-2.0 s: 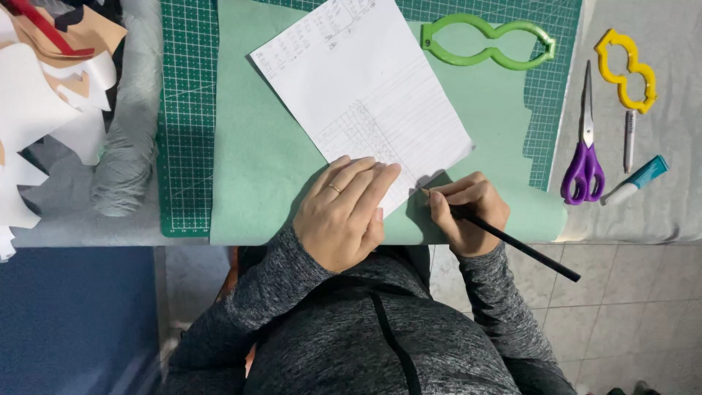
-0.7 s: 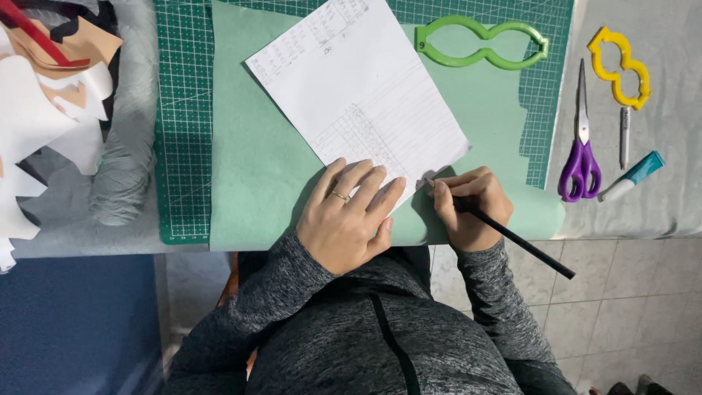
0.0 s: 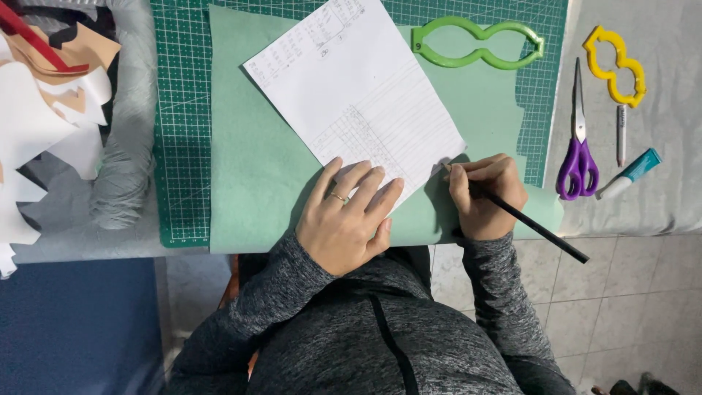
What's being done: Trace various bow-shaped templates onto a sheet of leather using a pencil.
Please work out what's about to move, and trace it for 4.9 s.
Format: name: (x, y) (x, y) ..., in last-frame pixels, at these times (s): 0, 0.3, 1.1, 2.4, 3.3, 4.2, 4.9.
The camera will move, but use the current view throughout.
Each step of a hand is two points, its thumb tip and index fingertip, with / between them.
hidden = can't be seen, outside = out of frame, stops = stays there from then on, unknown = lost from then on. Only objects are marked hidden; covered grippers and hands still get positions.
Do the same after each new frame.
black pencil: (518, 215) (526, 207) (555, 196) (466, 133) outside (591, 109) (565, 95)
white lined paper sheet: (354, 99) (356, 99) (360, 99) (367, 83) outside outside outside
green rounded bow template: (478, 44) (478, 44) (478, 44) (478, 44) (478, 44) (506, 22) (481, 46)
left hand: (390, 216)/(401, 180) (390, 215)/(401, 180) (380, 215)/(393, 181) (344, 214)/(364, 186) (377, 180)/(390, 150) (465, 48)/outside (490, 37)/outside
right hand: (461, 163)/(476, 180) (468, 155)/(482, 171) (488, 142)/(500, 155) (452, 97)/(465, 80) outside (587, 61)/(610, 29) (573, 42)/(581, 40)

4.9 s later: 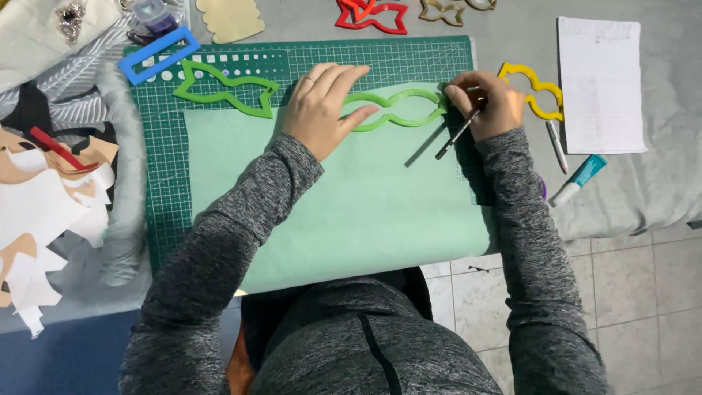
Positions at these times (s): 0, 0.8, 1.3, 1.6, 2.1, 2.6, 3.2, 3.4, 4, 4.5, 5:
black pencil: (463, 127) (460, 124) (461, 124) (461, 125) (461, 124) (459, 124) (468, 66) (427, 57) (411, 89) (409, 86) (421, 71)
green rounded bow template: (387, 109) (390, 99) (391, 99) (391, 99) (391, 98) (390, 98) (394, 97) stops
left hand: (377, 105)/(364, 66) (360, 115)/(348, 86) (362, 118)/(348, 89) (361, 117)/(349, 91) (361, 118)/(349, 90) (360, 116)/(361, 83) (366, 115)/(366, 81) (365, 118)/(360, 86) (364, 119)/(360, 87) (363, 119)/(359, 88) (364, 118)/(363, 84)
right hand: (451, 90)/(456, 87) (448, 102)/(449, 83) (450, 99)/(449, 82) (450, 100)/(447, 81) (450, 99)/(448, 81) (449, 100)/(446, 83) (412, 91)/(423, 74) (378, 89)/(394, 76) (362, 95)/(379, 90) (358, 97)/(378, 94) (374, 97)/(388, 92)

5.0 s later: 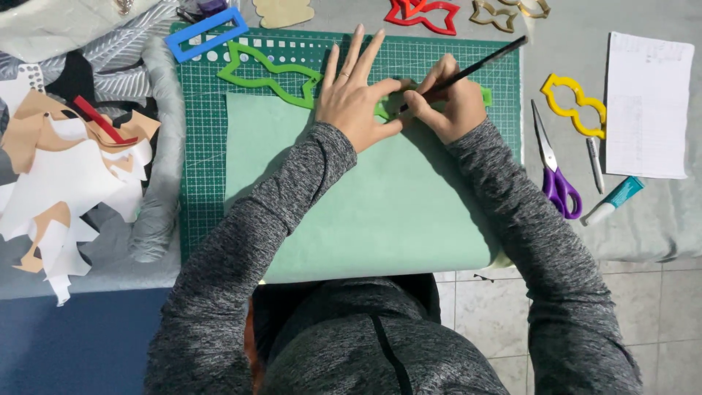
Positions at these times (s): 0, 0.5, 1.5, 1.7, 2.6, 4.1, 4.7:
black pencil: (461, 75) (500, 52) (456, 86) (455, 87) (507, 97) (559, 86) (517, 95)
right hand: (410, 97)/(425, 93) (446, 81)/(463, 76) (402, 95)/(423, 92) (402, 96)/(421, 93) (455, 94)/(472, 94) (502, 87)/(515, 97) (461, 97)/(483, 97)

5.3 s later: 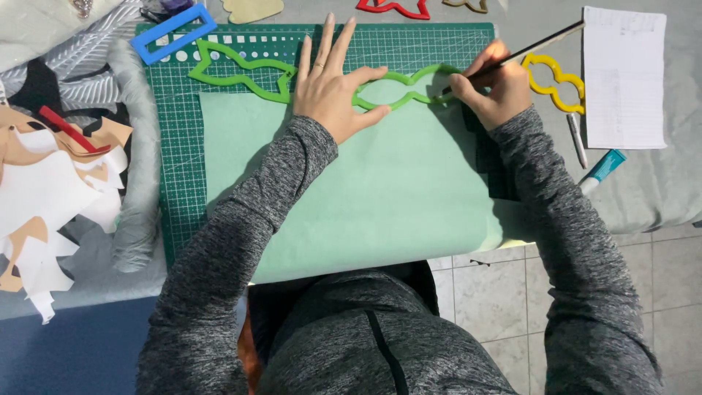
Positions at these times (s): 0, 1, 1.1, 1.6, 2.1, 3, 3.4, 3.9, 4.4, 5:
black pencil: (510, 58) (518, 67) (497, 92) (491, 106) (491, 112) stops
green rounded bow template: (410, 88) (410, 89) (409, 90) (405, 104) (405, 108) (406, 114) stops
left hand: (381, 104)/(379, 68) (381, 103)/(380, 71) (382, 105)/(380, 73) (380, 116)/(364, 63) (371, 123)/(360, 89) (371, 130)/(360, 100) (373, 127)/(362, 98) (373, 132)/(362, 102) (373, 132)/(362, 106) (373, 132)/(377, 101)
right hand: (455, 80)/(473, 73) (495, 59)/(492, 42) (464, 91)/(464, 62) (470, 117)/(465, 96) (464, 121)/(464, 99) stops

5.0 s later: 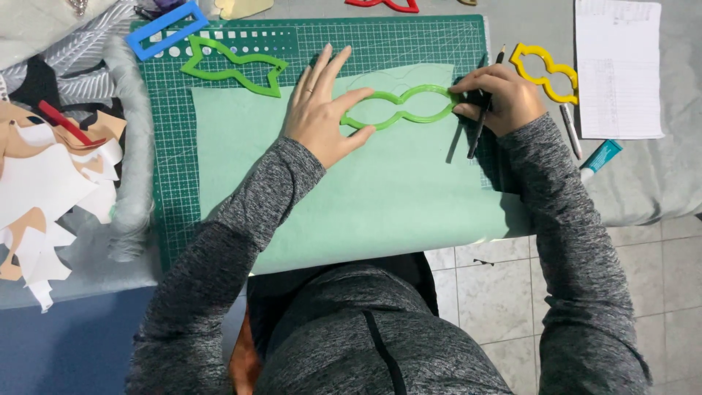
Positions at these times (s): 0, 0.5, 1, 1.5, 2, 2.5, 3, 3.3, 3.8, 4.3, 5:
black pencil: (487, 103) (486, 104) (439, 70) (414, 90) (412, 94) (429, 73) (458, 53) (466, 50) (418, 86) (424, 91) (468, 94)
right hand: (458, 111)/(458, 91) (466, 110)/(455, 88) (394, 95)/(412, 80) (370, 97)/(389, 91) (369, 100)/(388, 96) (387, 98)/(401, 92) (417, 79)/(433, 69) (425, 78)/(440, 68) (374, 98)/(394, 88) (382, 93)/(400, 89) (425, 95)/(444, 90)

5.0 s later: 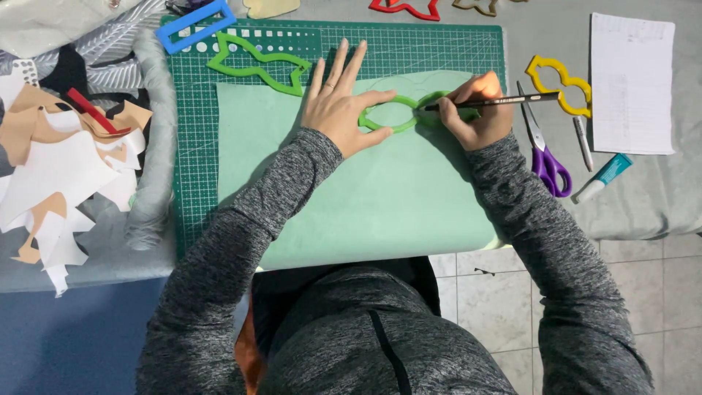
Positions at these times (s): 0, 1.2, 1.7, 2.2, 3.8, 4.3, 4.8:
black pencil: (488, 102) (547, 89) (538, 95) (497, 100) hidden (359, 388) (447, 237)
green rounded bow template: (417, 111) (418, 112) (419, 112) (420, 112) (415, 110) (411, 106) (356, 24)
left hand: (384, 127)/(389, 90) (386, 128)/(390, 93) (386, 127)/(390, 91) (386, 126)/(388, 92) (385, 132)/(385, 94) (382, 127)/(381, 97) (331, 42)/(320, 11)
right hand: (444, 102)/(464, 97) (496, 93)/(517, 92) (487, 95)/(504, 93) (451, 105)/(471, 100) outside outside (428, 217)/(420, 195)

